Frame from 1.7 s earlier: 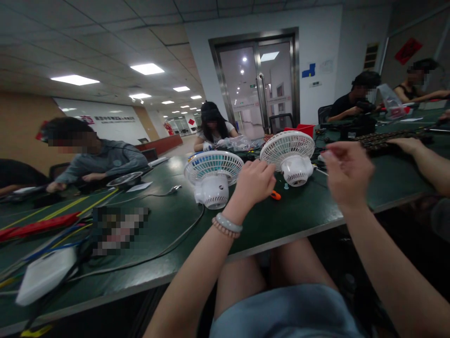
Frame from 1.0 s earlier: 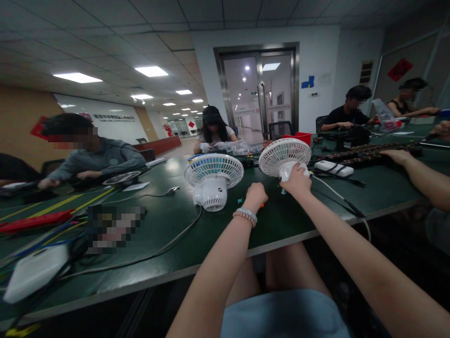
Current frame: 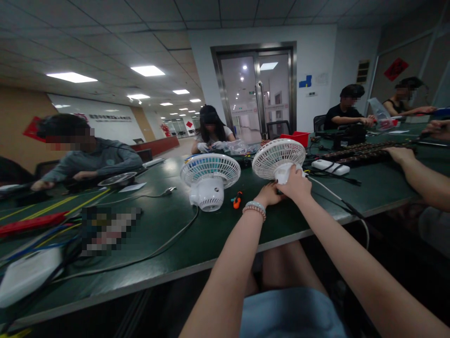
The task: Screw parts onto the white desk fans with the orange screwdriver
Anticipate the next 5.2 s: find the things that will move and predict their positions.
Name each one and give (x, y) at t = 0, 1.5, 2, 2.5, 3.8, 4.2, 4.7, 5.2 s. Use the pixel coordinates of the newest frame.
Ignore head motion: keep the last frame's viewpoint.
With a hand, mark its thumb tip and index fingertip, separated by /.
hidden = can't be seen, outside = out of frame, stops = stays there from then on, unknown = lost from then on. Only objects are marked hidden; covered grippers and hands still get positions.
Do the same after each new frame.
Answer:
left hand: (287, 198)/(285, 186) (269, 192)/(268, 189) (271, 185)/(270, 183) (271, 185)/(272, 181) (269, 182)/(271, 177) stops
right hand: (278, 183)/(294, 164) (276, 188)/(290, 166) (274, 167)/(271, 166) (277, 166)/(275, 167) (272, 180)/(272, 178) stops

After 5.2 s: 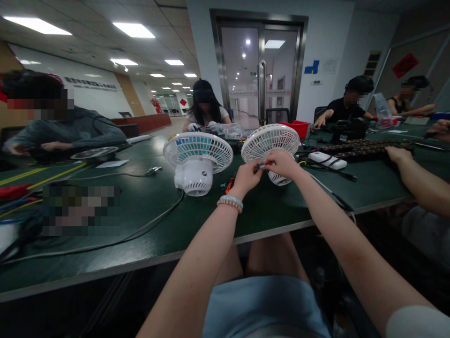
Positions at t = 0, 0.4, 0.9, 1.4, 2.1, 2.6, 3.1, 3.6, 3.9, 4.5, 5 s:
left hand: (263, 169)/(264, 165) (262, 173)/(263, 171) (264, 172)/(265, 171) (264, 172)/(266, 170) (266, 170)/(266, 169) (266, 172)/(267, 168) (265, 174)/(267, 170) (261, 182)/(264, 177) (259, 183)/(265, 182) (254, 183)/(257, 183) (255, 170)/(258, 169)
right hand: (265, 168)/(265, 166) (266, 162)/(263, 156) (267, 161)/(264, 158) (269, 161)/(263, 161) (268, 162)/(264, 163) (267, 162)/(264, 163) (269, 172)/(266, 168) stops

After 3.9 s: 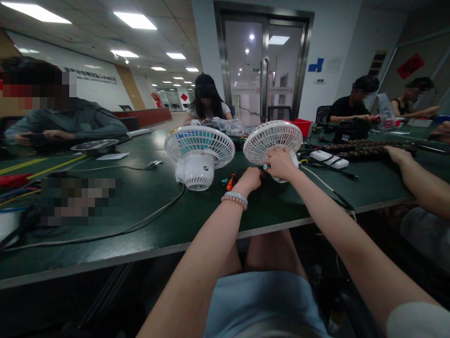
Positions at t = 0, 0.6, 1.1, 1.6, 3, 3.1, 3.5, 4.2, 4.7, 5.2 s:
left hand: (261, 179)/(266, 179) (255, 179)/(258, 179) (257, 167)/(260, 165) (261, 167)/(265, 165) (268, 190)/(268, 186) (265, 191)/(267, 186) (260, 185)/(265, 185) (261, 168)/(265, 166) stops

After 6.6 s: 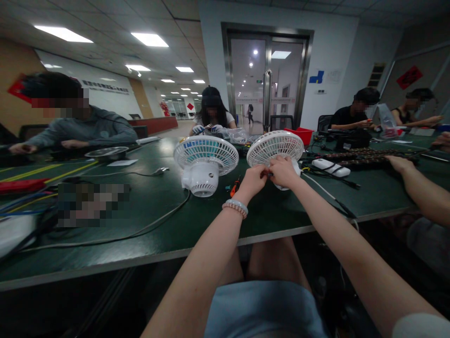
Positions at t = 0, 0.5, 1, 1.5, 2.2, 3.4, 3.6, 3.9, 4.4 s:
orange and black screwdriver: (235, 188) (235, 188) (235, 188) (235, 188) hidden hidden (247, 177) (241, 174) (241, 180)
left hand: (265, 176)/(269, 176) (265, 176)/(268, 174) (264, 176)/(266, 175) (269, 176)/(268, 175) (253, 173)/(252, 176) (248, 182)/(240, 177) (249, 181)/(243, 179) (241, 180)/(243, 177) (238, 184)/(242, 178)

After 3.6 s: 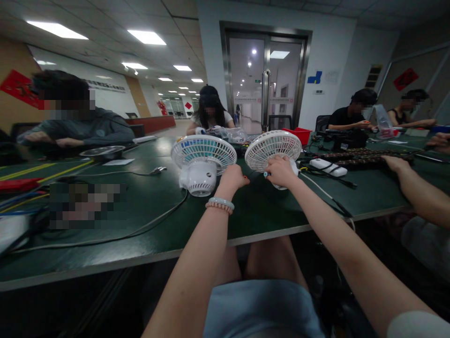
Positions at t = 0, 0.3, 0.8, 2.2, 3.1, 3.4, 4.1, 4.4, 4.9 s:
left hand: (247, 182)/(241, 179) (239, 180)/(240, 177) (236, 184)/(239, 178) (240, 177)/(238, 172) (239, 176)/(238, 173) (238, 174)/(237, 172) (236, 178)/(236, 172) (232, 178)/(231, 170) (234, 174)/(230, 166)

